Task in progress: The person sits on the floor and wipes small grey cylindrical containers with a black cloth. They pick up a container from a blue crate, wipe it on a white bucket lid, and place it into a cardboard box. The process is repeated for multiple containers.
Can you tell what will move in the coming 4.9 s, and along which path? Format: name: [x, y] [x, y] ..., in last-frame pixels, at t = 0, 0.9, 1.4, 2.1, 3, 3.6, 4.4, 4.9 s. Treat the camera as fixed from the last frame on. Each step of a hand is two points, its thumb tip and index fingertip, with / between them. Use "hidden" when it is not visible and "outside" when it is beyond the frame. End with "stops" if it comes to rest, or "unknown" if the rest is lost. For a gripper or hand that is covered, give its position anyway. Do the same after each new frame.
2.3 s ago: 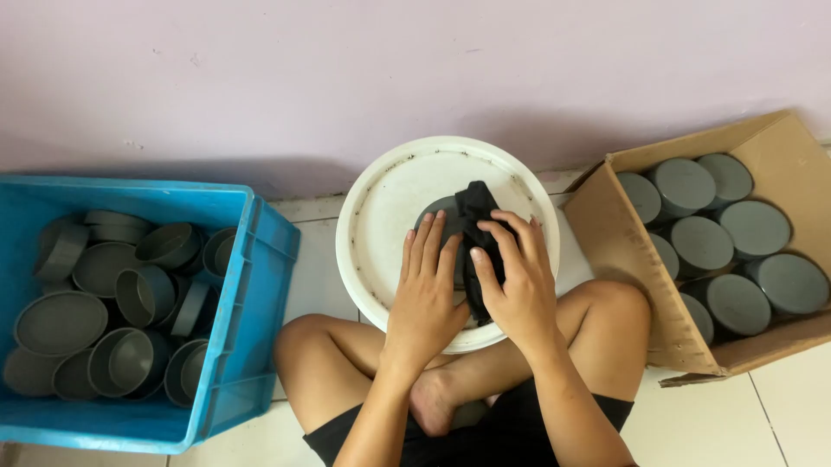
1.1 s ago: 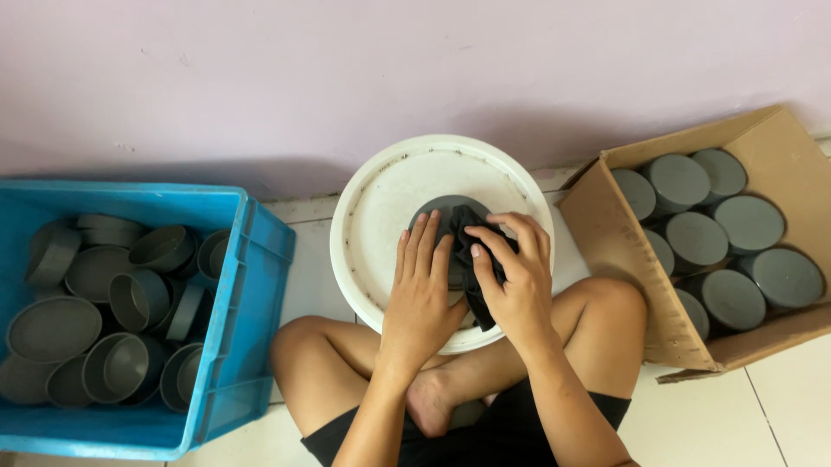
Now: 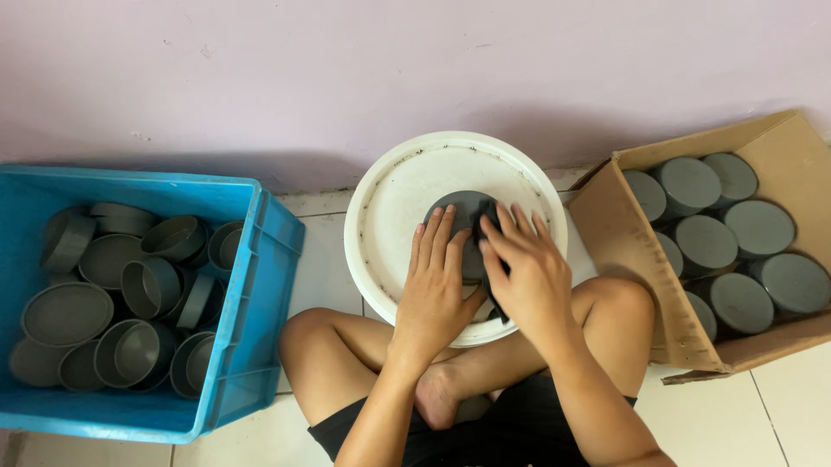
black cloth: [491, 246] [484, 232] [483, 261] [483, 234] [485, 214] [428, 216] [509, 225] [422, 225]
left hand: [484, 285]/[468, 233] [490, 282]/[470, 232] [477, 283]/[459, 225] [480, 282]/[445, 214] [490, 275]/[471, 230] stops
right hand: [483, 242]/[480, 219] [470, 211]/[465, 195] [477, 274]/[468, 249] [468, 216]/[456, 195] [465, 181]/[468, 171] [400, 229]/[396, 231] [490, 233]/[509, 194] [373, 265]/[403, 269]

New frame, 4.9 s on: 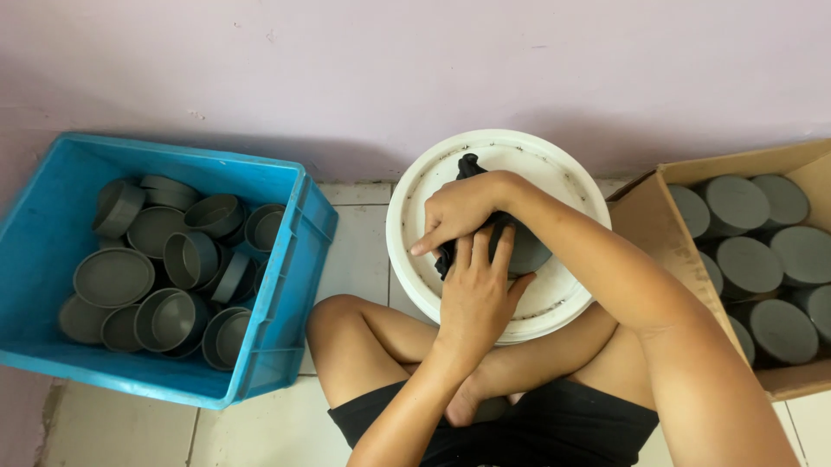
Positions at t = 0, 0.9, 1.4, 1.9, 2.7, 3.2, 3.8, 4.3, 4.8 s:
black cloth: [462, 221] [558, 224] [547, 229] [542, 251] [470, 251] [486, 211] [543, 231] [478, 237] [480, 225]
left hand: [530, 276]/[507, 228] [534, 278]/[514, 227] [525, 243]/[511, 231] [513, 250]/[509, 230] [529, 273]/[512, 258] [524, 280]/[517, 250] [528, 273]/[515, 237] [539, 283]/[516, 261] [544, 277]/[514, 265]
right hand: [412, 256]/[439, 263] [571, 238]/[571, 209] [560, 276]/[554, 197] [486, 301]/[553, 242] [411, 251]/[461, 266] [461, 175]/[461, 211] [547, 227]/[553, 194] [430, 218]/[468, 260] [501, 172]/[480, 154]

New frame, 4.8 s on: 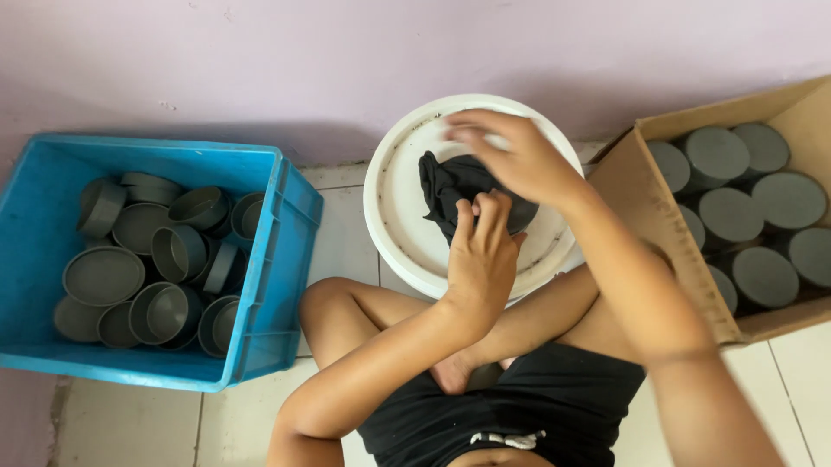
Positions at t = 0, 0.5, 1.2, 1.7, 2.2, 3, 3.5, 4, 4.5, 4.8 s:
black cloth: [451, 185] [451, 185] [451, 206] [531, 214] [519, 202] [451, 169] [511, 176] [450, 153] [471, 151] [498, 180]
left hand: [520, 239]/[491, 231] [480, 219]/[473, 233] [499, 218]/[498, 216] [500, 221]/[496, 220] [504, 223]/[487, 194] [501, 234]/[488, 194] [497, 240]/[489, 199] [498, 245]/[499, 196] [498, 244]/[499, 198] [489, 248]/[490, 201]
right hand: [464, 133]/[442, 117] [391, 317]/[388, 305] [441, 291]/[425, 271] [527, 269]/[517, 269] [519, 210]/[537, 179] [446, 158]/[436, 157] [509, 216]/[524, 171] [468, 159]/[448, 151] [496, 170]/[482, 137] [490, 250]/[499, 210]

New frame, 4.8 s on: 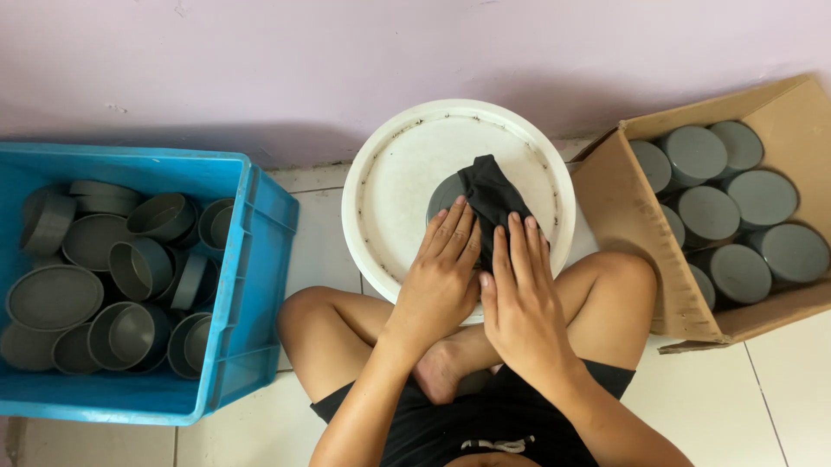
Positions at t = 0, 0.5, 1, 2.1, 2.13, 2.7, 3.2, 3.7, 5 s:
grey cylindrical container: [473, 215] [472, 216] [472, 218] [472, 218] [473, 218] [475, 208] [479, 216] [457, 224] [456, 227]
black cloth: [495, 201] [487, 168] [478, 185] [505, 203] [505, 203] [547, 227] [495, 195] [450, 212] [496, 193]
left hand: [483, 266]/[484, 218] [487, 267]/[450, 190] [488, 269]/[414, 182] [495, 267]/[442, 188] [493, 266]/[444, 189] [488, 246]/[449, 190] [435, 192]/[425, 196] [459, 265]/[416, 189] [463, 281]/[426, 199]
right hand: [487, 272]/[494, 229] [494, 206]/[499, 163] [477, 201]/[467, 165] [516, 218]/[522, 185] [516, 217]/[522, 185] [581, 243]/[567, 224] [497, 224]/[490, 199] [474, 237]/[452, 194] [460, 242]/[428, 218]

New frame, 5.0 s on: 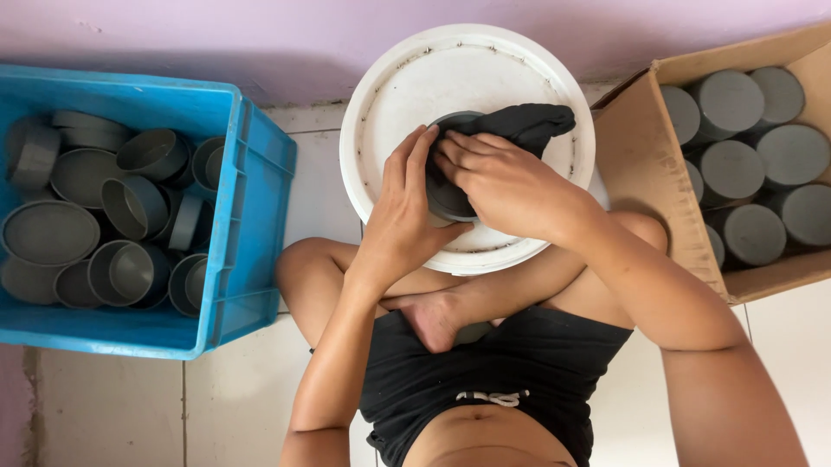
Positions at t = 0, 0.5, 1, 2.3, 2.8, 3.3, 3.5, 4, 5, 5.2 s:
grey cylindrical container: [464, 165] [467, 165] [473, 172] [469, 164] [466, 162] [473, 172] [471, 172] [470, 170] [479, 172] [481, 170]
black cloth: [509, 130] [515, 156] [524, 139] [507, 189] [505, 174] [447, 143] [432, 160] [493, 184] [482, 150] [501, 176]
left hand: [468, 225]/[432, 131] [470, 229]/[433, 115] [476, 237]/[441, 122] [470, 219]/[465, 198] [473, 222]/[463, 217] [474, 226]/[462, 219] [473, 223]/[462, 218] [482, 226]/[468, 223] [491, 228]/[475, 226] [497, 230]/[481, 228]
right hand: [467, 184]/[434, 156] [471, 222]/[456, 234] [472, 187]/[465, 166] [519, 222]/[519, 195] [492, 188]/[521, 133] [455, 146]/[426, 115] [438, 145]/[418, 141] [493, 175]/[543, 183] [486, 142]/[504, 131] [513, 159]/[540, 163]

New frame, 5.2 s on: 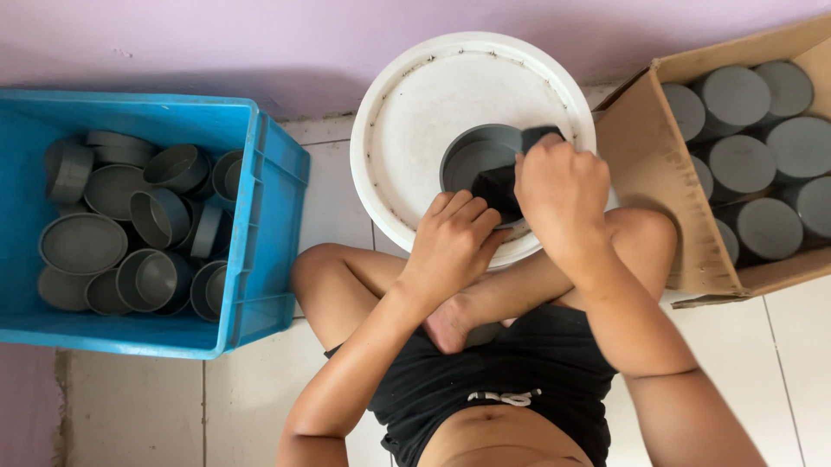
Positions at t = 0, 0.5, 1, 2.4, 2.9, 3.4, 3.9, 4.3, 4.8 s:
grey cylindrical container: [488, 173] [490, 176] [479, 171] [487, 176] [489, 173] [471, 178] [460, 172] [465, 172] [456, 180]
black cloth: [509, 179] [500, 152] [442, 152] [448, 145] [495, 146] [469, 143] [422, 150] [466, 142] [441, 141]
left hand: [506, 229]/[490, 229] [528, 237]/[519, 216] [492, 221]/[483, 221] [490, 224]/[482, 224] [491, 224]/[486, 225] [499, 236]/[497, 219] [461, 221]/[461, 217] [460, 217]/[461, 216] [481, 224]/[481, 212]
right hand: [520, 162]/[547, 165] [515, 160]/[522, 138] [457, 140]/[448, 138] [469, 147]/[459, 136] [496, 148]/[531, 142] [475, 148]/[484, 129] [428, 140]/[425, 137] [466, 148]/[504, 144] [458, 152]/[453, 131]

